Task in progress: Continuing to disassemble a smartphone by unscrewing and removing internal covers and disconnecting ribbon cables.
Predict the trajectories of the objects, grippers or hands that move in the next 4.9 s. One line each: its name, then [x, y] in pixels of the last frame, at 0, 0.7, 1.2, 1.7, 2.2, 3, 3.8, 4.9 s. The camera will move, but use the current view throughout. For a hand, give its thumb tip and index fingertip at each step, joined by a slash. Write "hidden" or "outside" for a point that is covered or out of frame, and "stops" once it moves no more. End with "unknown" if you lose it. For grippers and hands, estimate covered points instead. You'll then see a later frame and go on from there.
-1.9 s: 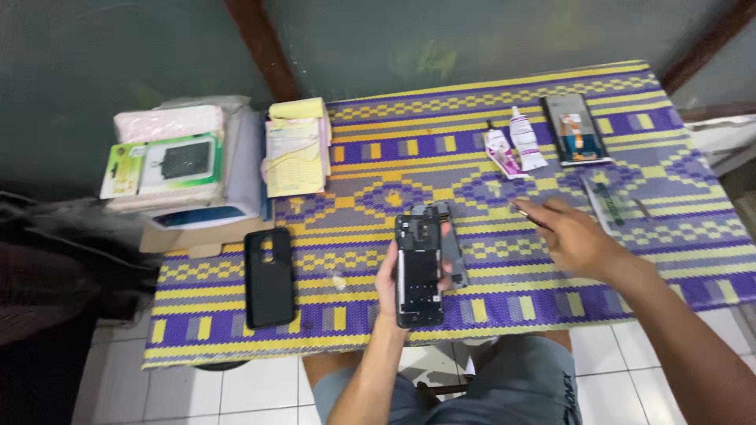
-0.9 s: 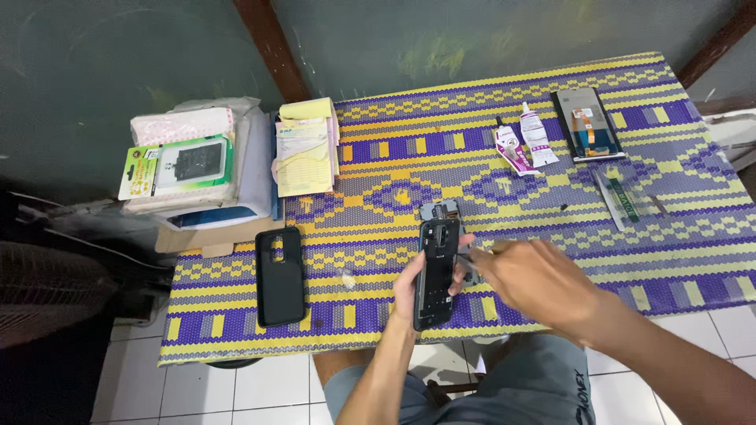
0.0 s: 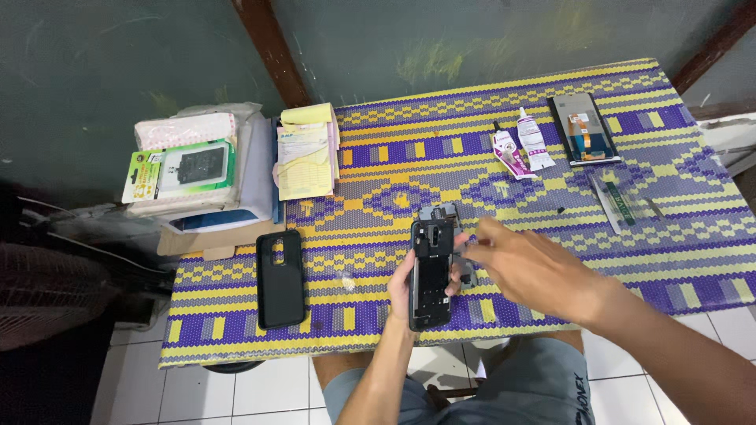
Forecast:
small black screwdriver: [468, 255] [466, 252] [465, 252] [468, 251] [546, 207] [540, 215] [442, 258] [455, 254]
left hand: [413, 257]/[450, 238] [413, 253]/[449, 237] [411, 252]/[449, 238] [413, 254]/[449, 234] [409, 251]/[439, 228] [409, 252]/[439, 228] [399, 244]/[448, 240] [411, 251]/[455, 250]
right hand: [492, 265]/[469, 262] [479, 265]/[468, 261] [473, 262]/[467, 256] [479, 255]/[478, 259] [545, 216]/[539, 212] [557, 249]/[515, 217] [462, 271]/[446, 257] [456, 264]/[439, 259]

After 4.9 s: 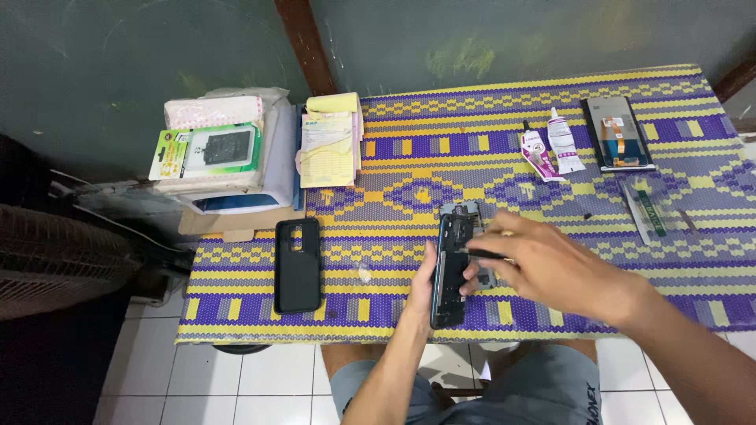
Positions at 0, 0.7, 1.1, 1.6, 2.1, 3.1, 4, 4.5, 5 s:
small black screwdriver: [480, 253] [483, 249] [496, 252] [488, 253] [483, 252] [494, 255] [561, 202] [571, 217] [568, 217]
left hand: [431, 246]/[476, 249] [442, 251]/[471, 245] [444, 252]/[472, 247] [441, 250]/[476, 249] [439, 249]/[479, 250] [437, 246]/[479, 243] [431, 242]/[472, 232] [431, 241]/[471, 229] [423, 243]/[462, 228]
right hand: [481, 263]/[463, 256] [495, 261]/[478, 257] [495, 262]/[478, 252] [496, 265]/[481, 257] [499, 263]/[481, 253] [496, 263]/[484, 262] [562, 213]/[552, 208] [584, 246]/[550, 215] [578, 237]/[551, 202]

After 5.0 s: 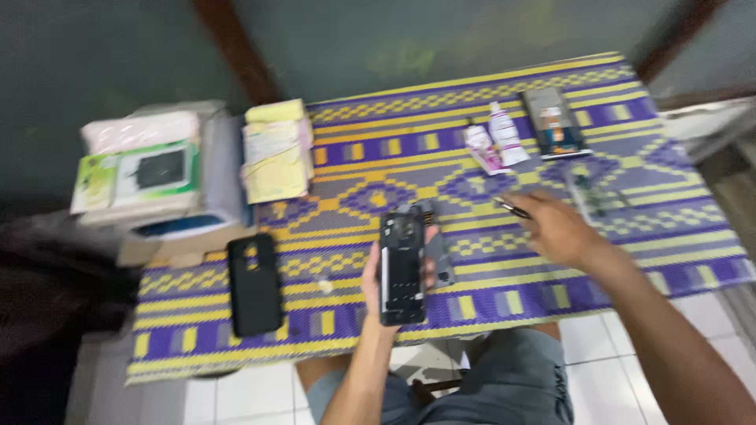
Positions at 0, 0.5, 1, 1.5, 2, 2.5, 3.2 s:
black smartphone with open back: [402, 268] [386, 265] [381, 262] [380, 261] [380, 261] [382, 261] [383, 245]
small black screwdriver: [514, 209] [446, 287] [449, 297] [450, 298] [449, 298] [447, 298] [428, 286]
left hand: [377, 249]/[414, 229] [352, 254]/[402, 227] [349, 252]/[396, 221] [348, 252]/[396, 220] [349, 252]/[391, 219] [351, 253]/[394, 220] [364, 243]/[390, 216]
right hand: [524, 228]/[498, 196] [454, 300]/[436, 284] [455, 309]/[439, 297] [456, 309]/[441, 297] [455, 310]/[439, 298] [453, 309]/[435, 300] [443, 294]/[439, 296]

